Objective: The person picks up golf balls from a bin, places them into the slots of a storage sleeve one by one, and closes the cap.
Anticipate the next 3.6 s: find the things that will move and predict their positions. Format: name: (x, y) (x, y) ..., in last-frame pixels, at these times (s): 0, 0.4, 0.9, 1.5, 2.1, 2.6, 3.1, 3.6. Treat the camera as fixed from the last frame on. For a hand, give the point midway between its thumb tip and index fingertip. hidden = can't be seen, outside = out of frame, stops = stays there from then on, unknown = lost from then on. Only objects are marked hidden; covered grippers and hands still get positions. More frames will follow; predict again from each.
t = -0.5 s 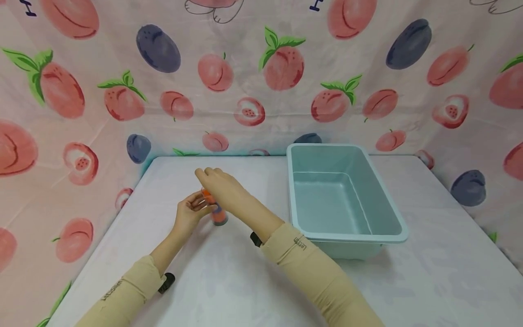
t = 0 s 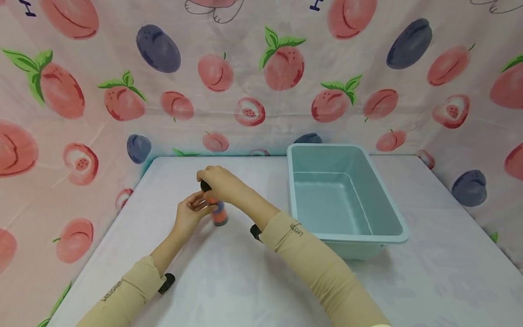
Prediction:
left hand: (214, 198) (215, 199) (215, 199) (214, 199) (216, 200) (216, 201) (209, 195) (203, 203)
right hand: (204, 190) (209, 190) (210, 191) (209, 193) (209, 194) (209, 196) (224, 191) unknown

